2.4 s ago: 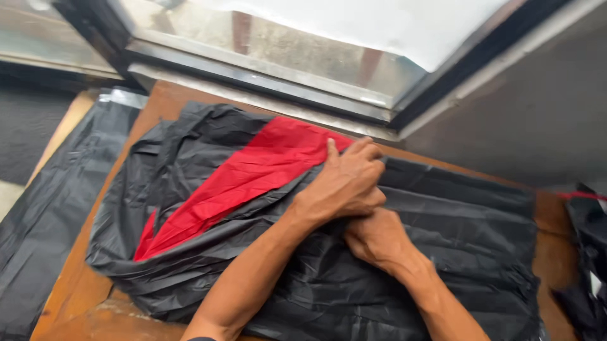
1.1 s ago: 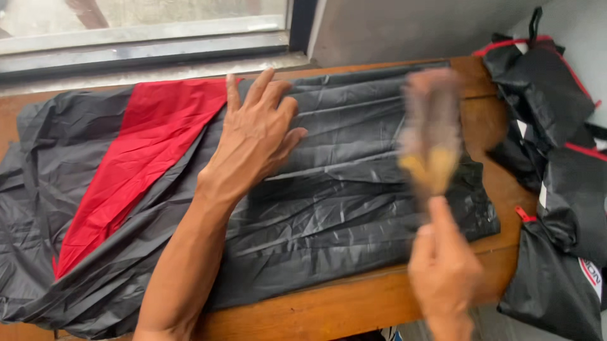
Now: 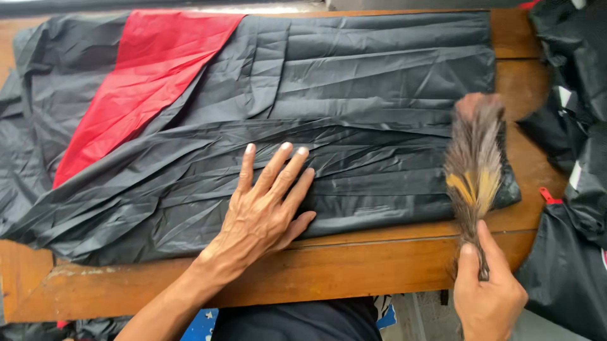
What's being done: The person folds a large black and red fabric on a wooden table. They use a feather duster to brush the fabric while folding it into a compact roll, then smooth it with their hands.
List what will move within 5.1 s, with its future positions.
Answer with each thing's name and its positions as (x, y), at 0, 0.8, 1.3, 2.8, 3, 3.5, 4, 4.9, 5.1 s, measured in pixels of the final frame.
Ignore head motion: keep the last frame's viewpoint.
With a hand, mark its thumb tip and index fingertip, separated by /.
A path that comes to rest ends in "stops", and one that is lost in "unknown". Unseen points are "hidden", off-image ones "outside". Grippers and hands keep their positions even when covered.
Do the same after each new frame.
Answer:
large black and red fabric: (251, 133) (251, 133) (251, 133) (251, 133) (251, 133) (251, 133) (247, 111) (237, 127) (233, 129)
brown feather duster: (473, 189) (146, 246) (478, 203) (518, 196) stops
left hand: (311, 211)/(311, 172) (316, 197)/(300, 167) (280, 180)/(268, 132) (241, 199)/(243, 142) (262, 200)/(274, 152) (147, 64)/outside (49, 31)/(46, 23) (137, 190)/(95, 131) (143, 178)/(109, 137)
right hand: (470, 249)/(486, 229) (231, 275)/(226, 272) (471, 256)/(485, 231) (432, 208)/(458, 164) (442, 197)/(451, 174) (435, 51)/outside (477, 37)/(477, 24) (400, 157)/(415, 109) (402, 135)/(403, 106)

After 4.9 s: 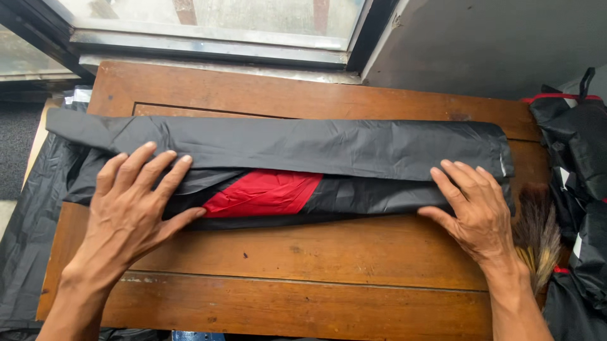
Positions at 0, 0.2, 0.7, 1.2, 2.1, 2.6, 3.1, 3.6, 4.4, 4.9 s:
large black and red fabric: (289, 169) (285, 170) (288, 169) (281, 173) (268, 175) (276, 177) (269, 180) (283, 164) (291, 167) (301, 168)
left hand: (203, 209)/(187, 159) (206, 200)/(194, 164) (251, 217)/(228, 190) (281, 225)/(268, 192) (226, 233)/(198, 154) (224, 206)/(200, 165) (221, 206)/(216, 161) (290, 151)/(292, 152) (295, 191)/(301, 178) (306, 198)/(304, 184)
right hand: (420, 210)/(435, 172) (423, 191)/(425, 168) (388, 193)/(397, 158) (315, 140)/(291, 131) (184, 135)/(181, 117) (190, 201)/(183, 181) (216, 190)/(201, 176) (319, 202)/(304, 187) (363, 219)/(374, 201) (461, 200)/(455, 205)

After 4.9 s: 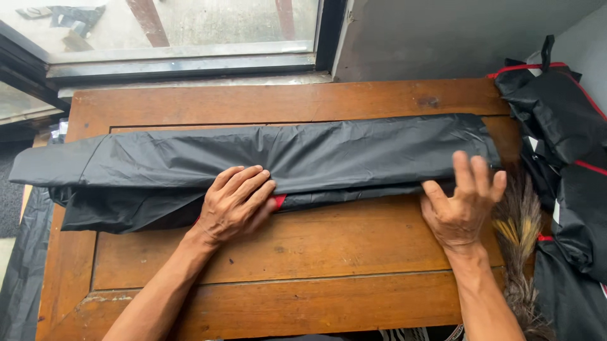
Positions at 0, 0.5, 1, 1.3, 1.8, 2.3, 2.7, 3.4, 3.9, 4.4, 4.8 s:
large black and red fabric: (266, 169) (271, 169) (248, 241) (247, 249) (231, 213) (229, 208) (237, 198) stops
brown feather duster: (520, 230) (520, 230) (520, 230) (520, 230) (520, 230) (520, 230) (520, 230) (517, 229) (429, 190) (423, 168) (474, 181)
left hand: (277, 197)/(273, 184) (223, 192)/(226, 194) (161, 225)/(147, 228) (191, 222)/(187, 212) (185, 174)/(189, 167) (220, 164)/(231, 141) (330, 196)/(333, 163) (337, 183)/(336, 147) (331, 175)/(337, 145) stops
right hand: (432, 181)/(426, 186) (456, 172)/(440, 176) (394, 253)/(418, 211) (390, 227)/(407, 220) (380, 183)/(392, 180) (380, 156)/(387, 159) (363, 180)/(378, 145) (502, 251)/(535, 230) (425, 235)/(440, 209) (430, 200)/(430, 178) (478, 213)/(479, 191)

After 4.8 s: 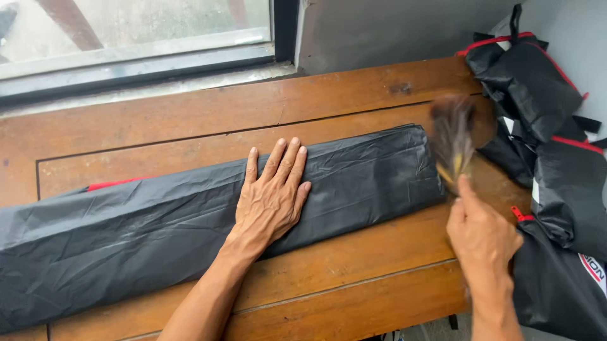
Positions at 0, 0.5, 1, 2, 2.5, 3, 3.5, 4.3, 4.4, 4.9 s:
brown feather duster: (455, 169) (472, 176) stops
left hand: (308, 184)/(305, 148) (309, 189)/(307, 149) (308, 181)/(306, 143) (254, 168)/(245, 133) (254, 166)/(245, 132) (254, 169)/(245, 134) (250, 171)/(240, 137) (136, 176)/(134, 149) (138, 174)/(135, 144) (139, 171)/(137, 145)
right hand: (462, 201)/(460, 178) (269, 240)/(285, 169) (371, 157)/(391, 117) (241, 221)/(260, 151) (358, 140)/(384, 105) (362, 141)/(392, 109) (248, 205)/(261, 150) (287, 172)/(306, 132) (249, 175)/(285, 129) (189, 201)/(198, 147)

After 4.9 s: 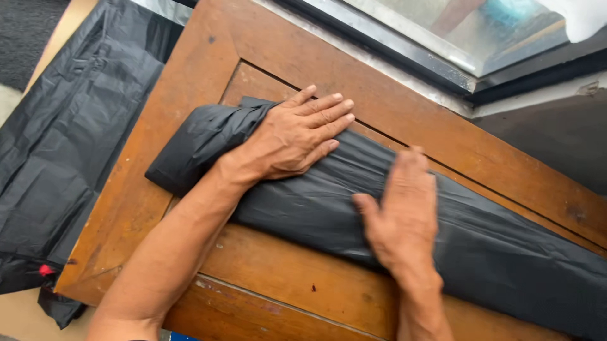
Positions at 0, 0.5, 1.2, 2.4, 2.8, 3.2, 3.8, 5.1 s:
large black and red fabric: (379, 208) (379, 208) (379, 208) (391, 215) (350, 204) (343, 207) (343, 207) (387, 272)
left hand: (337, 142)/(353, 116) (204, 36)/outside (317, 210)/(336, 162) (278, 146)/(290, 103) (423, 212)/(432, 169) (424, 213)/(432, 169) (418, 217)/(435, 174) (392, 260)/(429, 252)
right hand: (358, 197)/(402, 154) (452, 217)/(498, 193) (301, 215)/(340, 158) (460, 221)/(509, 201) (403, 206)/(452, 180) (509, 238)/(547, 221) (491, 261)/(544, 239) (557, 325)/(560, 307)

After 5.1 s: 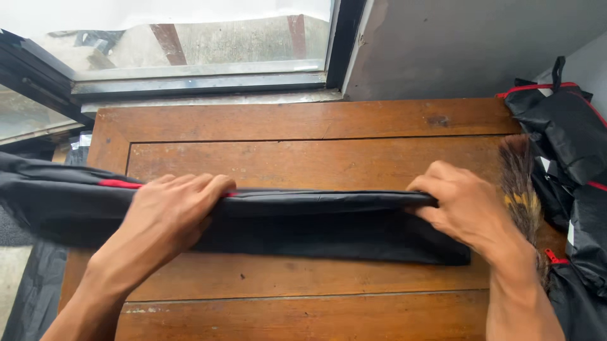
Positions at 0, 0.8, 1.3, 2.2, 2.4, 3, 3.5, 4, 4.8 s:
large black and red fabric: (223, 220) (265, 180) (263, 200) (253, 225) (252, 223) (265, 214) (275, 213) (262, 218) (256, 220)
left hand: (205, 206)/(228, 190) (234, 237)/(255, 219) (295, 290)/(319, 278) (317, 264)/(321, 256) (314, 263)/(327, 245) (317, 263)/(296, 218) (265, 232)/(272, 221) (185, 272)/(164, 204) (217, 265)/(193, 238)
right hand: (417, 209)/(412, 194) (427, 259)/(408, 242) (375, 189)/(378, 154) (343, 239)/(325, 228) (330, 252)/(329, 229) (348, 245)/(352, 229) (356, 226)/(364, 233) (271, 251)/(264, 223) (253, 239)/(250, 240)

